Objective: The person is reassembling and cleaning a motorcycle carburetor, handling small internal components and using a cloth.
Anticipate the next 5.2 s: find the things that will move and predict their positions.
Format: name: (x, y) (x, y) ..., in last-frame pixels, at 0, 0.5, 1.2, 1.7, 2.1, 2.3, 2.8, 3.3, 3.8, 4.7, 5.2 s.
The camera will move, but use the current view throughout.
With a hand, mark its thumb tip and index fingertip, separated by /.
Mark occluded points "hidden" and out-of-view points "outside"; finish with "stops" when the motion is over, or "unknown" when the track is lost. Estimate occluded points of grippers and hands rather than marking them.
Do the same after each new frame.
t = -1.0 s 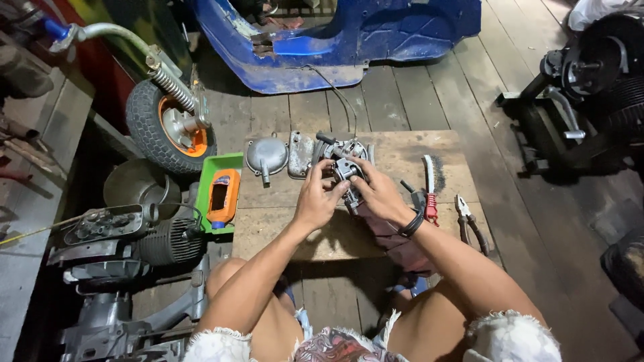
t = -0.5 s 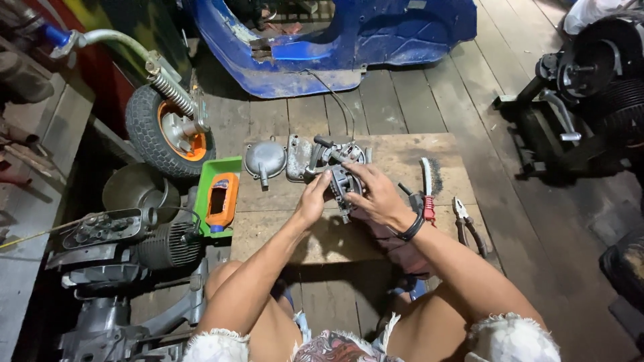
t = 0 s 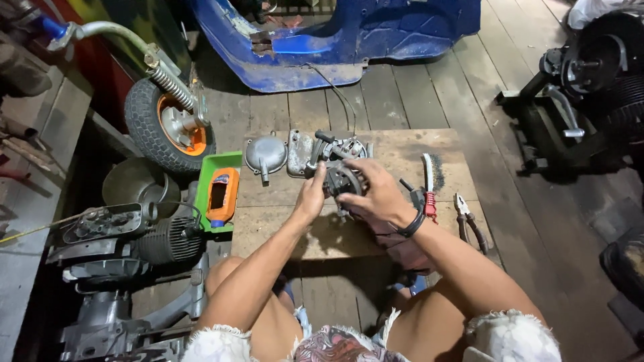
grey metal carburetor body: (342, 185) (346, 180) (349, 178) (349, 179) (347, 179) (347, 180) (341, 181) (349, 166) (361, 156) (363, 161) (341, 147)
left hand: (325, 162)/(337, 176) (348, 189)/(336, 189) (344, 177)/(335, 169) (351, 186)/(335, 160) (353, 190)/(338, 161) (352, 191)/(336, 162) (351, 187)/(336, 159) (353, 185)/(347, 137) (361, 162)/(348, 137) (359, 149)/(358, 131) (336, 137)/(330, 125)
right hand: (339, 199)/(344, 160) (354, 184)/(355, 161) (351, 181)/(356, 160) (351, 179)/(352, 165) (351, 181)/(350, 175) (351, 182)/(349, 177) (349, 176)/(344, 169) (346, 174)/(351, 146) (362, 165)/(379, 140) (366, 184)/(377, 152) (346, 165)/(352, 144)

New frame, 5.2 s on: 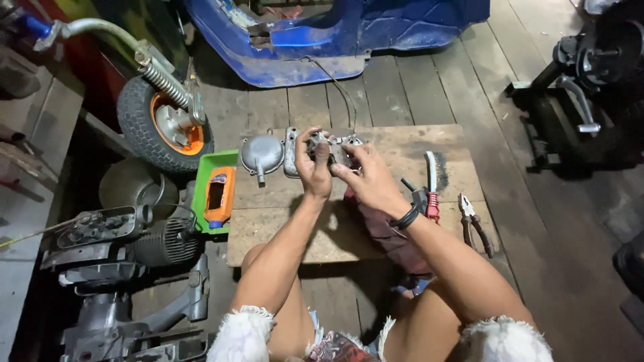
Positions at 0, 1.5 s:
grey metal carburetor body: (330, 152) (331, 135)
right hand: (335, 170)/(342, 148) (343, 146)/(344, 131)

